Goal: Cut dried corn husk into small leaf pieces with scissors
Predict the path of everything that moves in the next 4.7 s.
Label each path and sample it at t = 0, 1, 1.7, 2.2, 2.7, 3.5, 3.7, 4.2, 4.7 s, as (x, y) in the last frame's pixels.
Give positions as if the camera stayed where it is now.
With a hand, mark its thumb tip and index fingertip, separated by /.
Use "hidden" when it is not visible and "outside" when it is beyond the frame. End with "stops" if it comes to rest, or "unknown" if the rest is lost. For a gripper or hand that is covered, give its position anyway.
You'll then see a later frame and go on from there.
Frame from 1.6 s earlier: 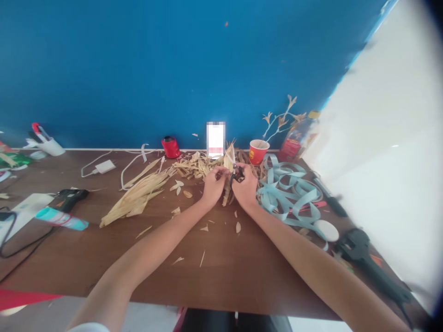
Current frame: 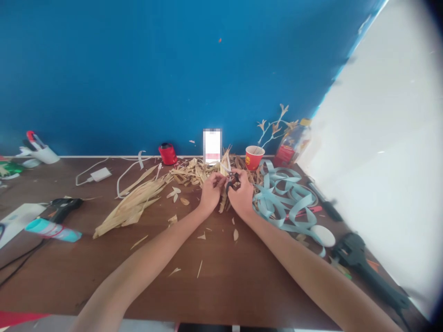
small corn husk leaf piece: (226, 177) (222, 181) (221, 179) (223, 179) (221, 179) (223, 175) (223, 178) (219, 181) (187, 185)
left hand: (226, 177)/(225, 180) (223, 180)/(222, 185) (223, 179)/(222, 187) (221, 176)/(225, 181) (220, 178)/(224, 181) (220, 177)/(225, 175) (219, 181)/(224, 179) (222, 183)/(224, 181) (187, 190)/(187, 188)

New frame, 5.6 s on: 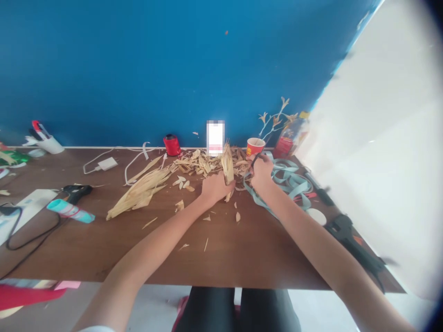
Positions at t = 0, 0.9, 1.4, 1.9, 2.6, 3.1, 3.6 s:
black-handled scissors: (253, 166) (239, 167) (243, 168) (242, 167) (243, 166) (239, 167) (245, 166)
long dried corn husk: (228, 168) (238, 148) (236, 155) (238, 157) (234, 160) (236, 159) (234, 151)
left hand: (234, 182)/(224, 180) (229, 174)/(229, 166) (221, 176)/(228, 169) (225, 175)/(230, 166) (222, 175)/(225, 165) (222, 176)/(226, 164) (222, 168)/(222, 160)
right hand: (251, 158)/(255, 155) (232, 167)/(238, 160) (236, 167)/(240, 162) (236, 168)/(246, 158) (235, 167)/(246, 156) (232, 169)/(238, 159) (240, 166)/(246, 159)

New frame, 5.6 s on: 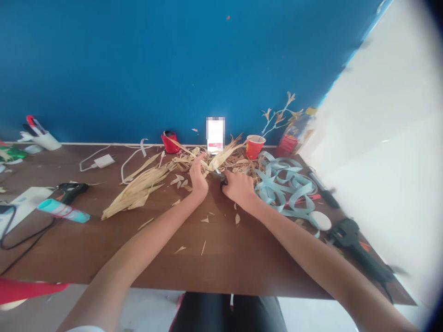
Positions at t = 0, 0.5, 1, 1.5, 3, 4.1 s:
black-handled scissors: (220, 177) (220, 178) (220, 176) (221, 178) (231, 169) (237, 166)
left hand: (197, 163)/(204, 153) (203, 162)/(215, 158) (209, 163)/(221, 163) (210, 166)/(219, 162) (224, 165)/(208, 149) (228, 171)/(228, 168)
right hand: (226, 186)/(226, 179) (228, 184)/(226, 179) (227, 183)/(226, 178) (228, 182)/(226, 181) (231, 174)/(230, 162) (234, 171)/(237, 156)

